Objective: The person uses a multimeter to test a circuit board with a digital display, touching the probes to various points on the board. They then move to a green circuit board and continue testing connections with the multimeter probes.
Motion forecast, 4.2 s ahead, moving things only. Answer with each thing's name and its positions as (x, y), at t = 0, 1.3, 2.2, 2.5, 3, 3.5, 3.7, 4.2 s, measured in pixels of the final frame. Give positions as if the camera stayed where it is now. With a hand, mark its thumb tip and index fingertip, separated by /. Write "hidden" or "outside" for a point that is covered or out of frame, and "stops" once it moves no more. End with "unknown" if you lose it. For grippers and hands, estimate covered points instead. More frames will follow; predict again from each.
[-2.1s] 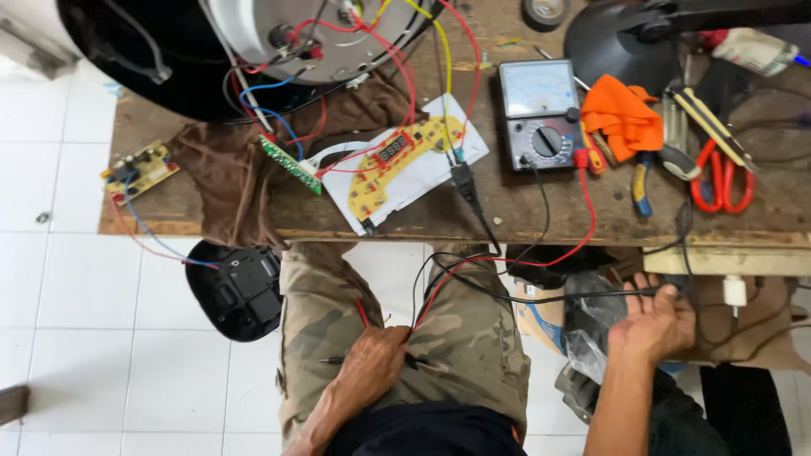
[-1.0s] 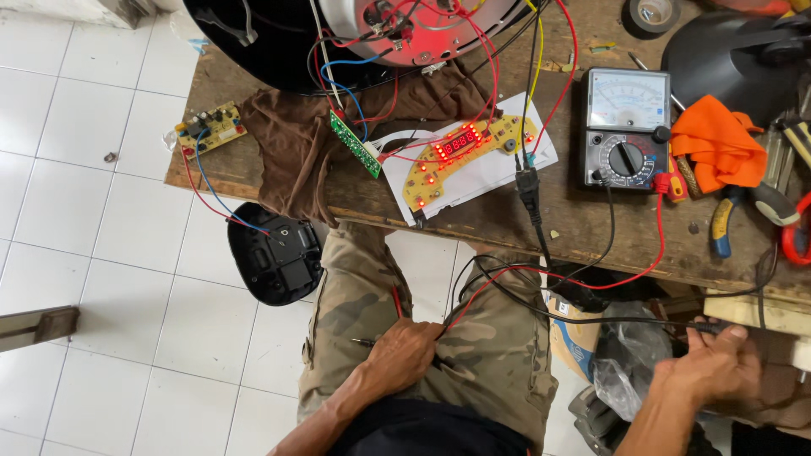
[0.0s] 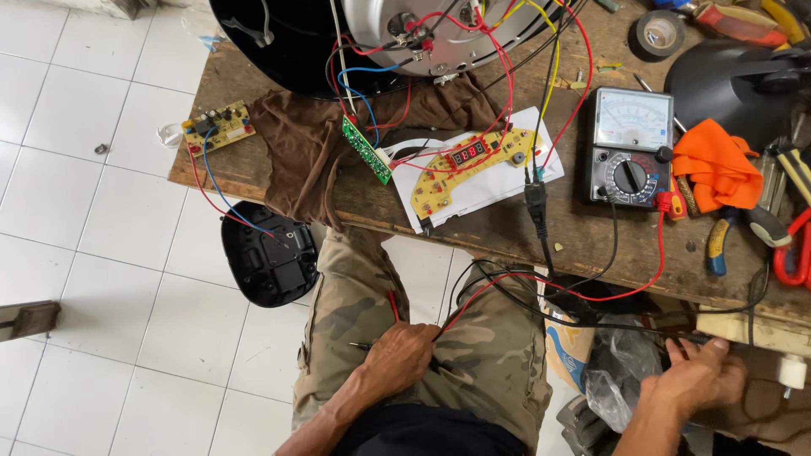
left hand: (428, 346)/(429, 345) (432, 347)/(432, 345) (424, 346)/(434, 338) (427, 345)/(441, 330) (424, 346)/(433, 342) (424, 342)/(439, 326) (428, 332)/(431, 329) (377, 326)/(400, 306)
right hand: (721, 347)/(716, 344) (602, 322)/(604, 308) (494, 290)/(492, 282) (459, 311)/(453, 296) (462, 295)/(459, 277) (439, 330)/(435, 307) (450, 340)/(431, 320) (485, 341)/(478, 333)

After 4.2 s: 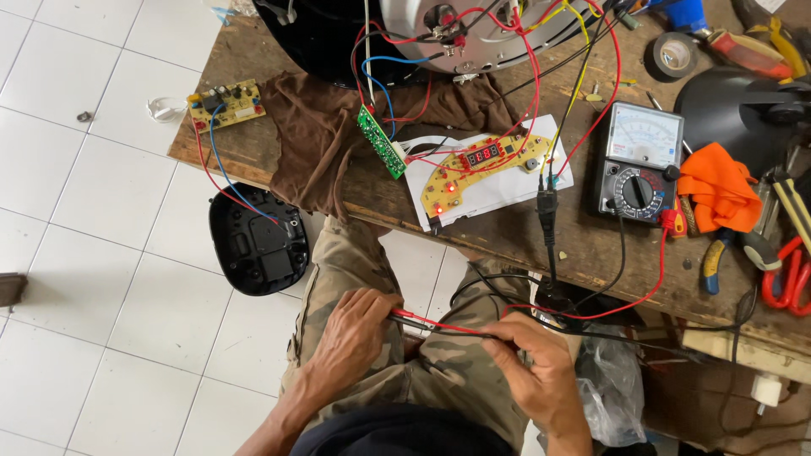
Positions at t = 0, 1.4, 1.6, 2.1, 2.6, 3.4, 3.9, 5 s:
red and black multimeter probes: (408, 319) (426, 348) (453, 335) (529, 275) (522, 261) (512, 273) (509, 277) (513, 283)
left hand: (372, 321)/(398, 302) (410, 342)/(432, 333) (448, 338)/(464, 325) (536, 275)/(535, 252) (535, 265)/(542, 256) (542, 269)/(539, 266) (541, 270)/(540, 266) (547, 275)/(545, 270)
right hand: (485, 343)/(478, 334) (555, 290)/(549, 274) (577, 247)/(579, 237) (563, 241)/(556, 223) (570, 227)/(564, 210) (559, 183)/(554, 166) (545, 173)/(551, 138) (524, 169)/(528, 134)

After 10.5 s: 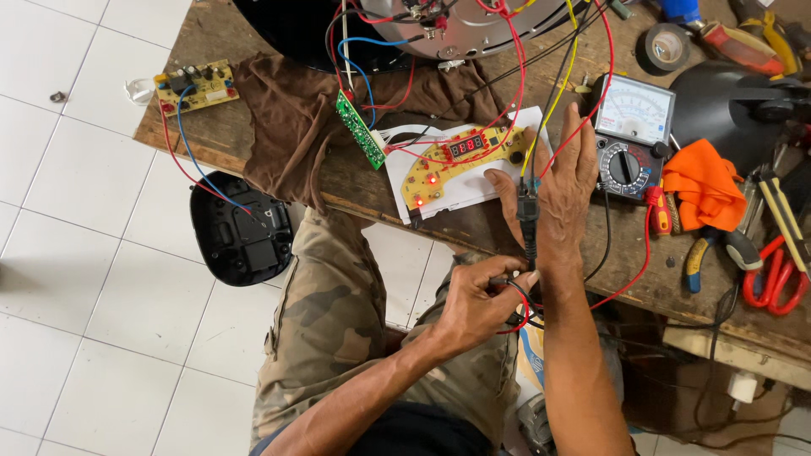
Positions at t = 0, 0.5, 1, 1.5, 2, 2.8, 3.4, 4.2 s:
right hand: (493, 166)/(531, 128) (492, 166)/(528, 131) (491, 166)/(531, 128) (487, 168)/(530, 128) (489, 167)/(523, 128) (485, 168)/(513, 140) (487, 169)/(524, 131) (492, 169)/(528, 129)

